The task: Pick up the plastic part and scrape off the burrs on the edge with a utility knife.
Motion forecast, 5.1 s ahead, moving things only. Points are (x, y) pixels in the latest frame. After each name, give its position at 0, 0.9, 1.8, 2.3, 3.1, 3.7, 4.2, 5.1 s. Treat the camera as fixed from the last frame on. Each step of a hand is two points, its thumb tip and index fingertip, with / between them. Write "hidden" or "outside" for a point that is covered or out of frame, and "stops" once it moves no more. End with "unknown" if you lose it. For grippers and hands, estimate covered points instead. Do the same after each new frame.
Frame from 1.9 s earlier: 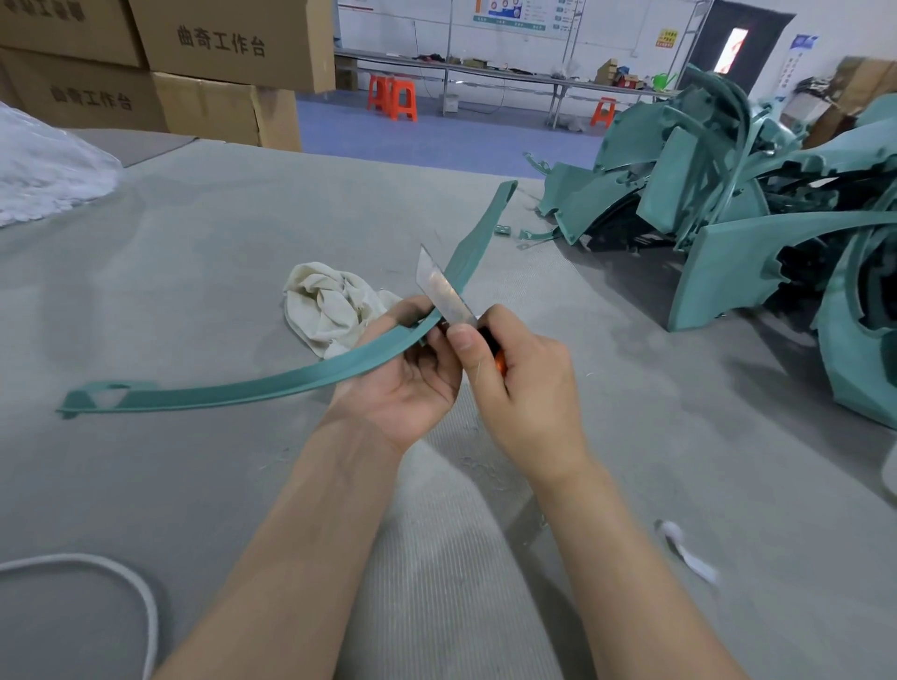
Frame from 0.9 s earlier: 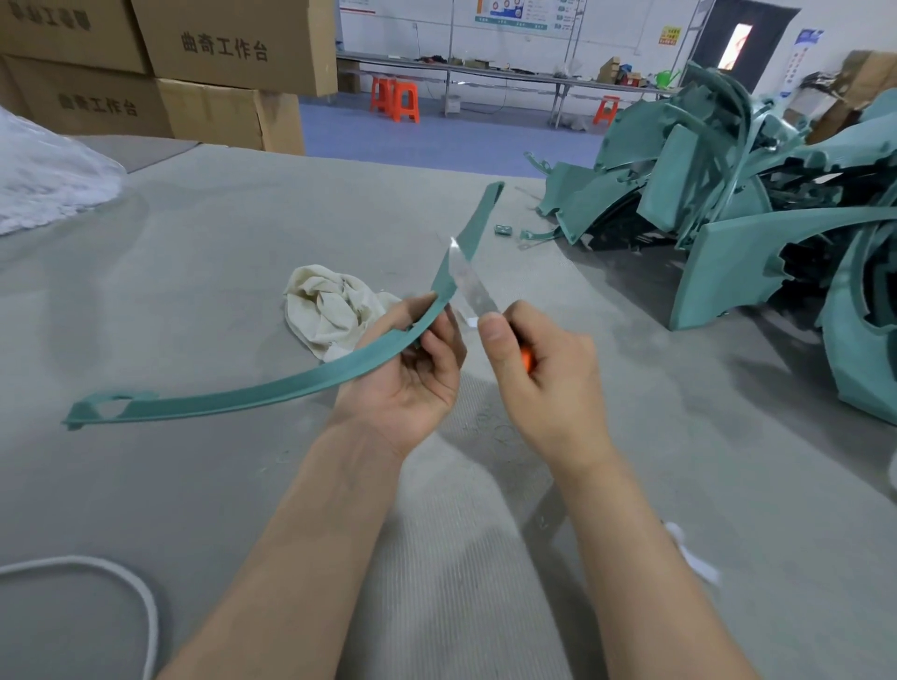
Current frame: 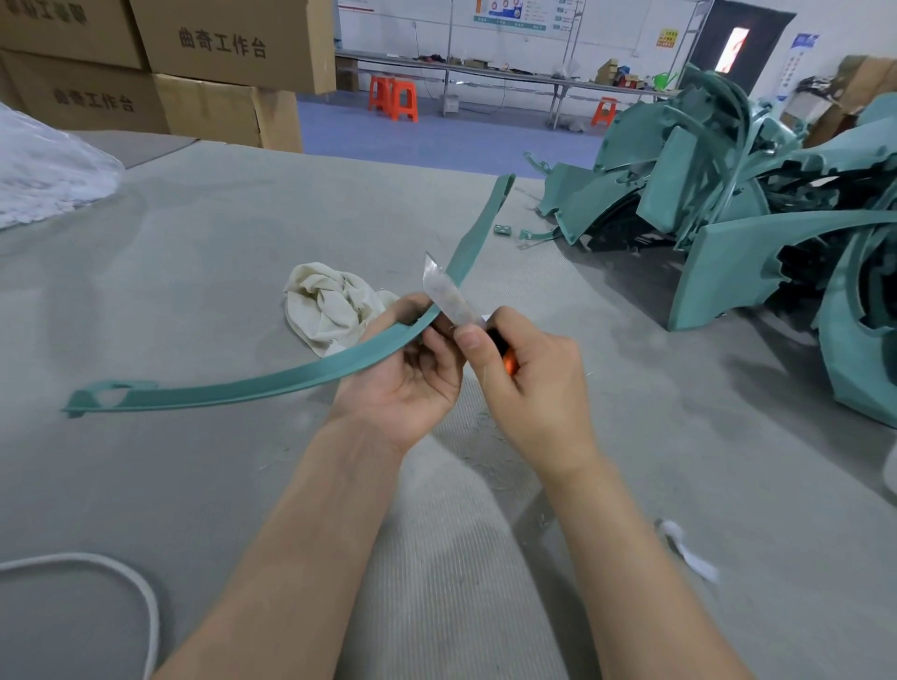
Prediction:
curved teal plastic part: (428, 320) (432, 319) (431, 310) (445, 305) (448, 306) (438, 310) (406, 301) (342, 287)
orange and black utility knife: (507, 359) (516, 357) (549, 372) (570, 369) (538, 370) (516, 384) (427, 427) (484, 431)
left hand: (439, 293)/(445, 304) (444, 297)/(450, 305) (429, 286)/(430, 282) (450, 284)/(448, 282) (453, 292)/(457, 292) (444, 295)/(445, 301) (396, 293)/(417, 302) (336, 269)/(356, 267)
right hand: (462, 323)/(492, 363) (472, 319)/(501, 365) (537, 280)/(534, 310) (569, 274)/(549, 313) (528, 287)/(528, 344) (492, 306)/(499, 360) (390, 363)/(418, 416) (433, 343)/(447, 400)

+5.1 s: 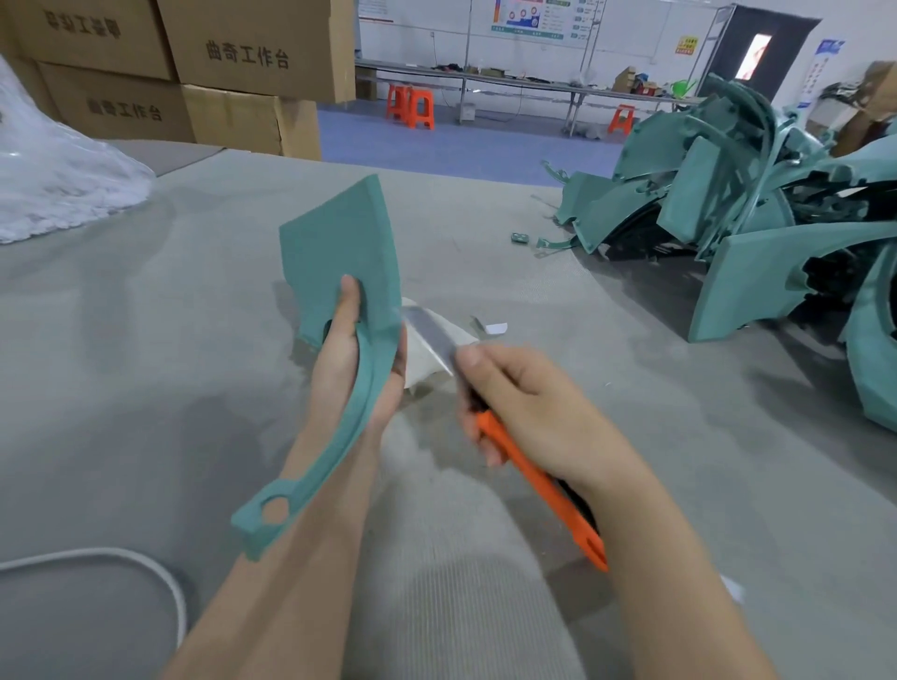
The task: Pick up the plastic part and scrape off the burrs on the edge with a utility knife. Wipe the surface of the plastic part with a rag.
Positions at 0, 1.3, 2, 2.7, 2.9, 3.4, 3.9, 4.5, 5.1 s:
curved teal plastic part: (364, 294) (387, 279) (454, 299) (436, 291) (460, 300) (429, 271) (443, 268) (393, 279) (457, 283)
orange and black utility knife: (507, 440) (599, 448) stops
off-white rag: (425, 351) (524, 286) (572, 339) (486, 366) (506, 364) (463, 373) (477, 370) (477, 376) (501, 364)
left hand: (359, 276)/(379, 274) (388, 279)/(386, 267) (452, 310)/(458, 298) (434, 306)/(435, 297) (455, 312)/(460, 308) (430, 290)/(437, 294) (448, 288)/(449, 290) (397, 287)/(401, 289) (460, 301)/(467, 294)
right hand: (455, 351)/(467, 407) (555, 235)/(533, 257) (590, 306)/(586, 305) (466, 311)/(484, 333) (499, 305)/(506, 323) (442, 320)/(455, 347) (471, 311)/(471, 332) (440, 337)/(432, 332) (501, 293)/(483, 327)

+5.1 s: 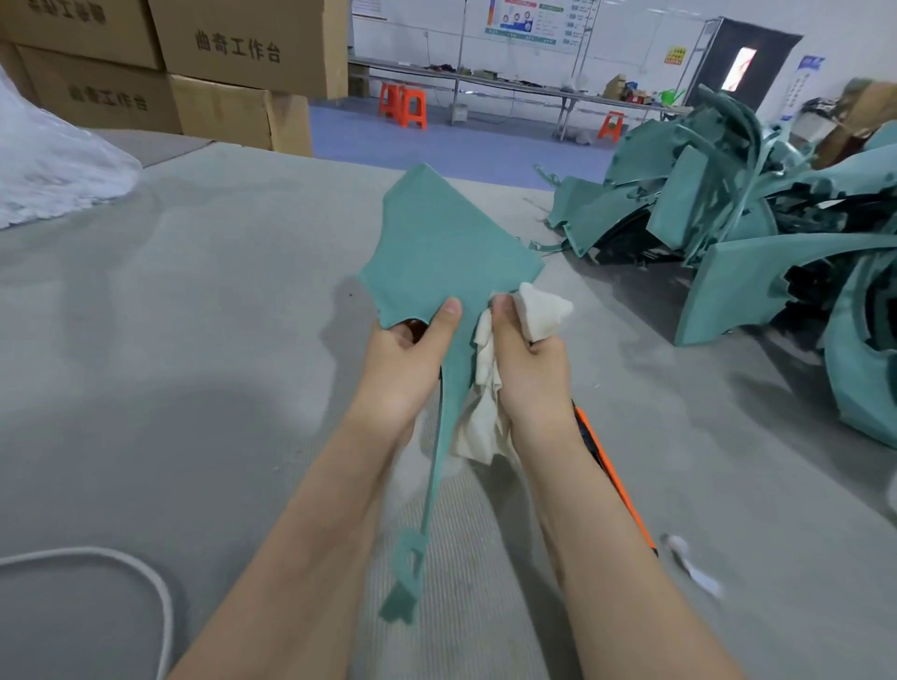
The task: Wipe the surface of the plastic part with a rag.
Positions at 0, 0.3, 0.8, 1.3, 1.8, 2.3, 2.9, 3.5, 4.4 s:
curved teal plastic part: (451, 283) (436, 285) (449, 287) (458, 324) (459, 315) (420, 297) (475, 343) (446, 284) (445, 341)
off-white rag: (493, 365) (506, 361) (497, 369) (519, 365) (503, 374) (482, 334) (535, 355) (505, 384) (491, 339)
left hand: (454, 301)/(460, 295) (434, 299)/(440, 298) (453, 304)/(456, 299) (461, 327)/(470, 326) (466, 331)/(479, 327) (440, 314)/(452, 299) (456, 308)/(470, 322) (499, 285)/(472, 279) (427, 280)/(474, 307)
right hand: (495, 294)/(476, 327) (503, 303)/(484, 318) (487, 302)/(469, 335) (521, 300)/(502, 322) (494, 310)/(481, 340) (465, 322)/(483, 260) (542, 334)/(555, 276) (496, 319)/(485, 327) (465, 308)/(493, 260)

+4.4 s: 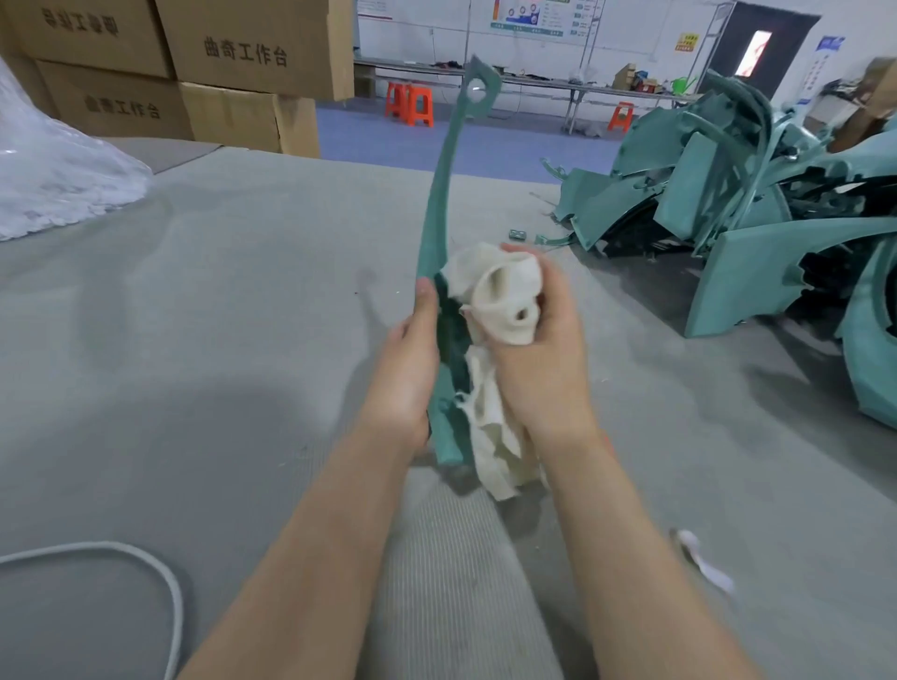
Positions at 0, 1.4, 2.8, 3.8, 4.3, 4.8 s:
curved teal plastic part: (448, 336) (485, 451) (457, 374) (500, 434) (483, 416) (480, 435)
off-white rag: (493, 334) (523, 402) (489, 318) (565, 295) (598, 299) (543, 294)
left hand: (429, 276)/(477, 302) (495, 357)/(503, 384) (437, 297)/(474, 305) (531, 344)/(555, 337) (498, 335)/(517, 366) (510, 339)/(533, 363)
right hand: (467, 303)/(494, 253) (512, 317)/(512, 353) (503, 279)/(499, 281) (552, 253)/(570, 268) (629, 269)/(659, 253) (527, 306)/(534, 297)

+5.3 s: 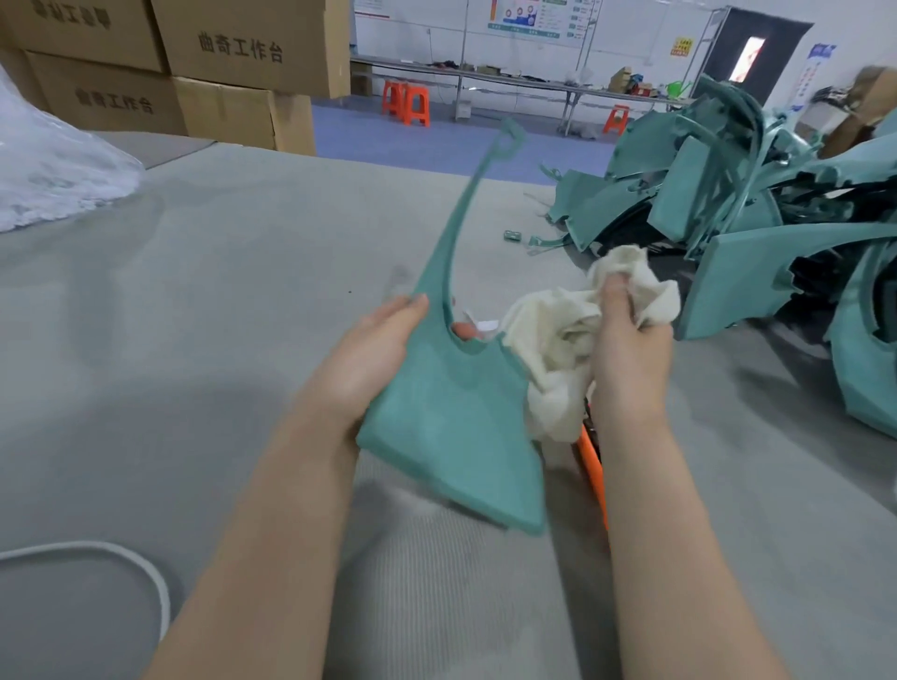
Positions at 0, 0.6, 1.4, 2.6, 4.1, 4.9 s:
curved teal plastic part: (448, 376) (417, 360) (433, 343) (438, 359) (439, 355) (450, 362)
off-white rag: (575, 334) (446, 308) (571, 287) (500, 300) (532, 294) (516, 320)
left hand: (431, 299)/(461, 318) (394, 267)/(420, 266) (403, 275)/(426, 279) (414, 291)/(438, 297) (405, 286)/(429, 293) (427, 284)/(452, 298)
right hand: (612, 273)/(596, 279) (440, 305)/(446, 257) (543, 296)/(535, 298) (481, 323)/(478, 326) (563, 297)/(547, 266) (524, 295)/(519, 345)

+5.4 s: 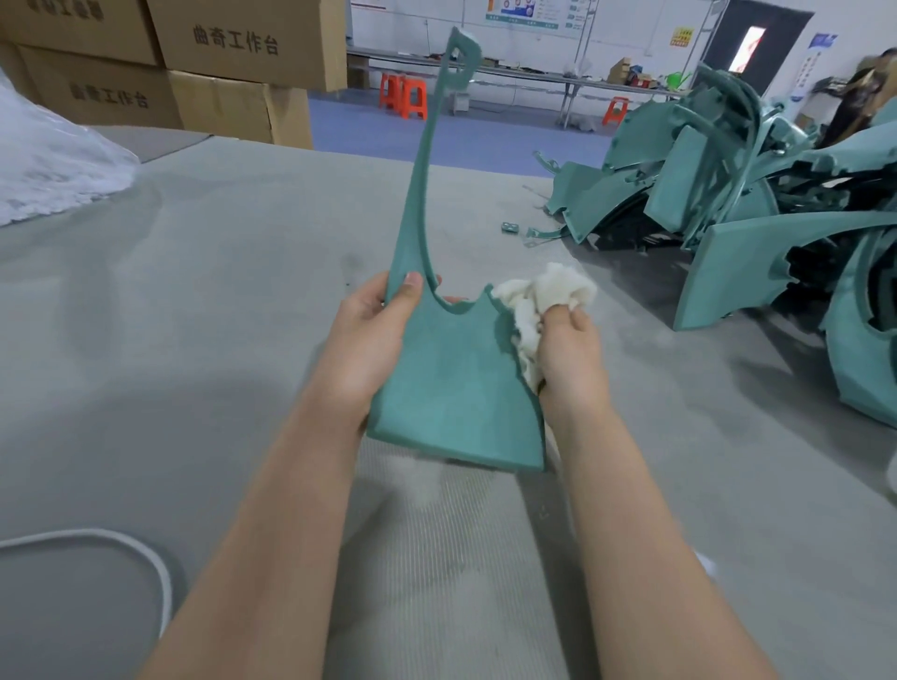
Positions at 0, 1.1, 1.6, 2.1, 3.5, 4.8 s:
curved teal plastic part: (446, 348) (409, 298) (447, 300) (387, 255) (345, 263) (347, 263)
off-white rag: (540, 306) (515, 302) (558, 293) (450, 316) (487, 298) (441, 313)
left hand: (415, 272)/(437, 280) (356, 244)/(377, 248) (442, 288)/(454, 272) (374, 252)/(373, 244) (338, 252)/(339, 236) (353, 260)/(357, 242)
right hand: (543, 298)/(525, 309) (511, 296)/(511, 323) (553, 289)/(537, 295) (430, 307)/(421, 324) (483, 284)/(477, 265) (441, 320)/(457, 259)

